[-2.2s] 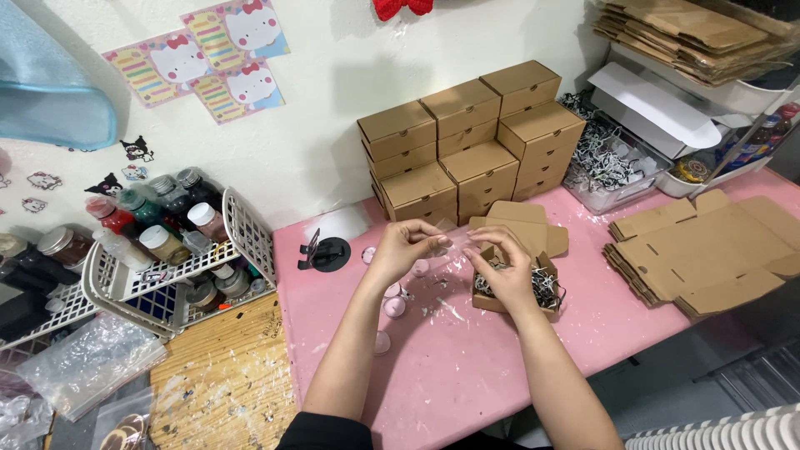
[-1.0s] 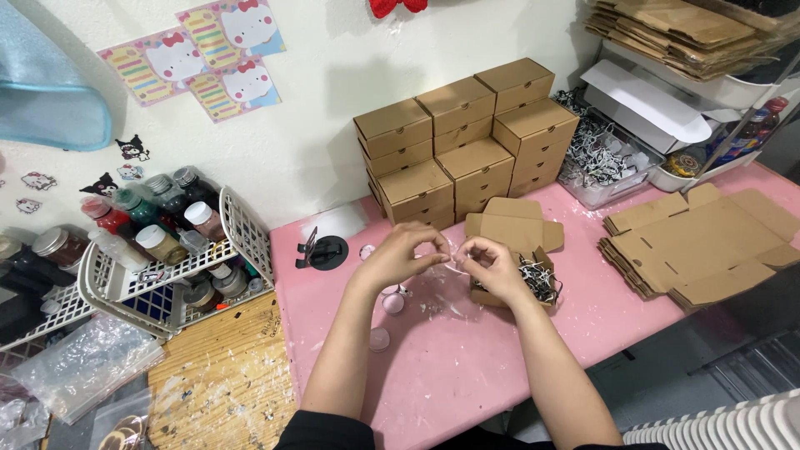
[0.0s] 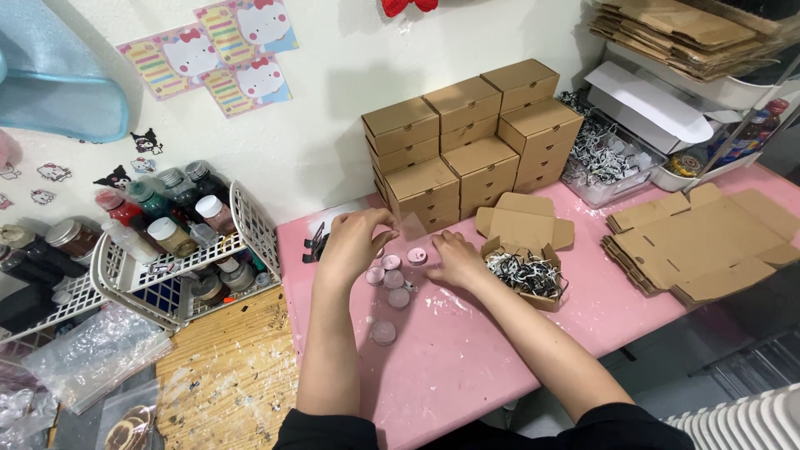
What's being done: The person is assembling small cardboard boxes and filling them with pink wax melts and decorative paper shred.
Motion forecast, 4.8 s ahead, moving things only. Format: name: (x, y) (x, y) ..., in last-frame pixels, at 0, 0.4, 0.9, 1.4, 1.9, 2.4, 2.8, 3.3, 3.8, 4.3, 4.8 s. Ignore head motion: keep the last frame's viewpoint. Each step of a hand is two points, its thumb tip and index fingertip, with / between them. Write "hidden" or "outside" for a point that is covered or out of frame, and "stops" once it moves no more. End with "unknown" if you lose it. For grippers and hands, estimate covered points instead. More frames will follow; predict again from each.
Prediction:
small brown cardboard box: (524, 264) (524, 264) (524, 264) (524, 264) (524, 264) (523, 264) (524, 264) (525, 259) (512, 247) (513, 252) (511, 253)
small clear plastic bag: (410, 231) (405, 223) (456, 261) (470, 260) (531, 252) (523, 262) (523, 262) (523, 262) (523, 262) hidden hidden
round pink wax melt: (418, 255) (439, 239) (444, 236) (469, 268) (549, 263) (536, 266) (536, 266) (536, 266) (536, 266) hidden hidden
left hand: (398, 235)/(393, 227) (392, 233)/(395, 225) (441, 270)/(446, 263) (456, 243)/(461, 232) (494, 252)/(491, 237) (511, 291)/(480, 239) (512, 304)/(476, 239) (510, 296)/(476, 235) (501, 281)/(465, 227) (503, 277)/(474, 227) (491, 262)/(481, 238)
right hand: (427, 277)/(436, 241) (435, 255)/(440, 239) (462, 248)/(439, 223) (495, 270)/(488, 242) (565, 253)/(564, 246) (556, 274)/(567, 258) (563, 258)/(564, 251) (566, 248)/(568, 239) (527, 270)/(539, 229) (535, 259)/(534, 239) (533, 264)/(529, 246)

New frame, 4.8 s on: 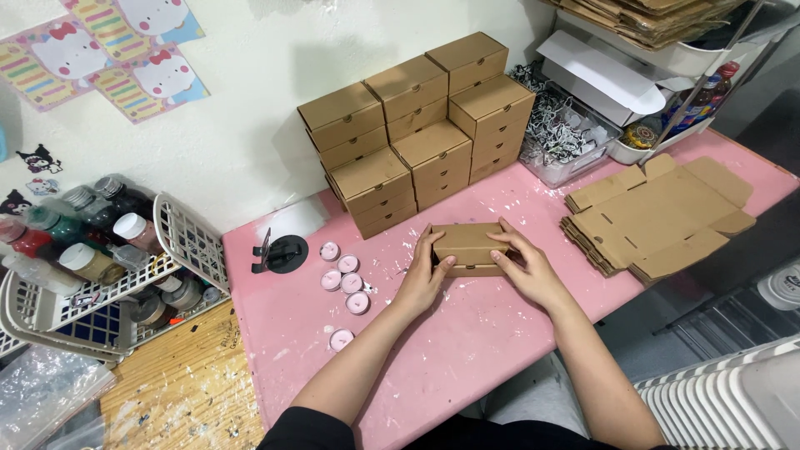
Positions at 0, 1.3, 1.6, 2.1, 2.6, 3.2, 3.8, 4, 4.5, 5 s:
small brown cardboard box: (470, 249) (421, 140) (425, 134) stops
foldable brown cardboard box: (659, 212) (659, 212) (659, 212) (659, 212) (646, 216) (493, 210) (419, 213) (435, 212) (466, 243) (461, 228)
left hand: (452, 257)/(441, 232) (415, 169)/(397, 151) (416, 158)/(398, 141) (460, 184)/(446, 156) (570, 258)/(568, 235) (473, 268)/(428, 175) (374, 232)/(345, 196) (389, 237)/(359, 193) (442, 325)/(427, 206) (450, 273)/(431, 227)
right hand: (495, 255)/(490, 236) (460, 133)/(464, 122) (479, 117)/(480, 100) (552, 171)/(560, 155) (576, 235)/(579, 223) (529, 292)/(516, 282) (517, 279)/(518, 197) (495, 267)/(499, 195) (518, 259)/(504, 203) (493, 271)/(505, 213)

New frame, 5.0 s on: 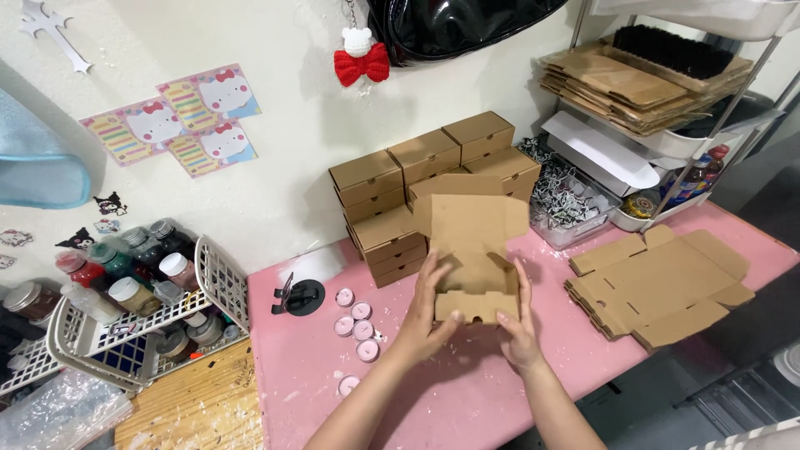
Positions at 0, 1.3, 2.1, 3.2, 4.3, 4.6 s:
foldable brown cardboard box: (475, 275) (487, 317) (474, 314) stops
bunch of black and white paper shred: hidden hidden (597, 164) (470, 306) (437, 346) (413, 348)
left hand: (463, 317)/(447, 272) (480, 302)/(469, 272) (567, 203)/(569, 181) (451, 333)/(470, 308) (455, 326)/(464, 316) (378, 285)/(377, 274)
right hand: (505, 318)/(517, 263) (590, 213)/(605, 194) (574, 194)/(580, 174) (496, 302)/(489, 277) (487, 318)/(480, 299) (507, 322)/(512, 307)

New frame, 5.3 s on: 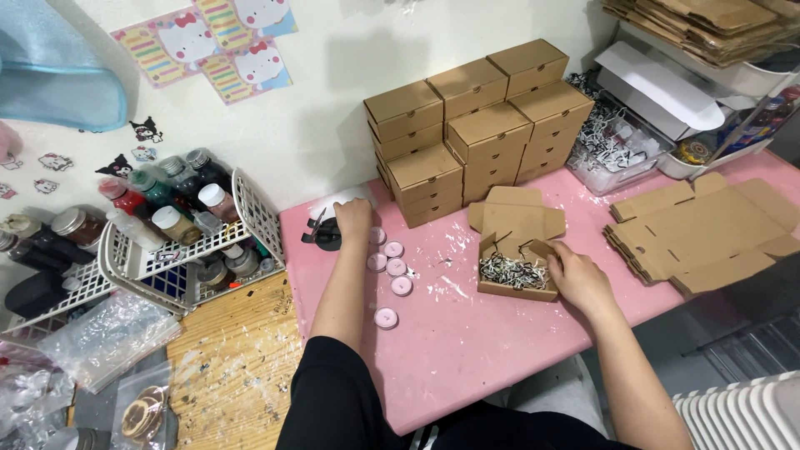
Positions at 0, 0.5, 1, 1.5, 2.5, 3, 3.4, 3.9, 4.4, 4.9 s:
small clear plastic bag: (344, 204) (351, 201) (426, 237) (448, 253) (436, 253) (402, 211) (399, 206) (418, 245) (443, 234) (520, 226)
round pink wax melt: (401, 285) (401, 285) (401, 285) (401, 285) (401, 285) (401, 285) (401, 285) (448, 216) (455, 242) (528, 234)
left hand: (361, 208)/(361, 211) (350, 182)/(346, 186) (417, 222)/(414, 219) (441, 243)/(440, 236) (447, 243)/(448, 235) (414, 214)/(409, 209) (416, 216)/(413, 207) (443, 250)/(442, 238) (452, 228)/(452, 218) (476, 232)/(476, 225)
right hand: (550, 258)/(551, 243) (543, 224)/(546, 210) (440, 249)/(448, 202) (455, 258)/(456, 246) (467, 250)/(466, 215) (439, 291)/(435, 274) (400, 301)/(408, 267) (467, 231)/(446, 204) (489, 260)/(480, 236) (553, 231)/(549, 227)

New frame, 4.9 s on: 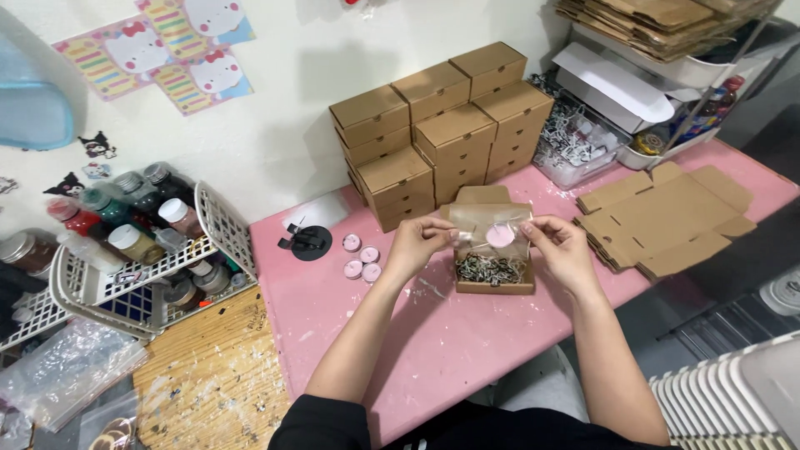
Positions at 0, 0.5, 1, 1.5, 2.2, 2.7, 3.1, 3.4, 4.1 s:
foldable brown cardboard box: (492, 255) (492, 255) (494, 251) (507, 247) (492, 239) stops
small clear plastic bag: (490, 230) (496, 257) (501, 242) (501, 242) (501, 242) (501, 242) (501, 242) hidden hidden
round pink wax melt: (500, 235) (506, 261) (513, 239) (513, 239) (513, 239) (513, 239) (513, 239) hidden hidden
left hand: (452, 234)/(451, 227) (461, 268)/(452, 259) (482, 297)/(457, 237) (497, 290)/(454, 220) (484, 269)/(444, 217) (484, 267)/(444, 216) (483, 267)/(444, 220) (483, 265)/(446, 224) (483, 271)/(458, 225)
right hand: (527, 229)/(523, 225) (519, 253)/(525, 250) (525, 250)/(527, 242) (544, 241)/(545, 231) (501, 255)/(532, 207) (499, 249)/(523, 209) (504, 248)/(520, 210) (508, 254)/(516, 216) (496, 266)/(499, 236)

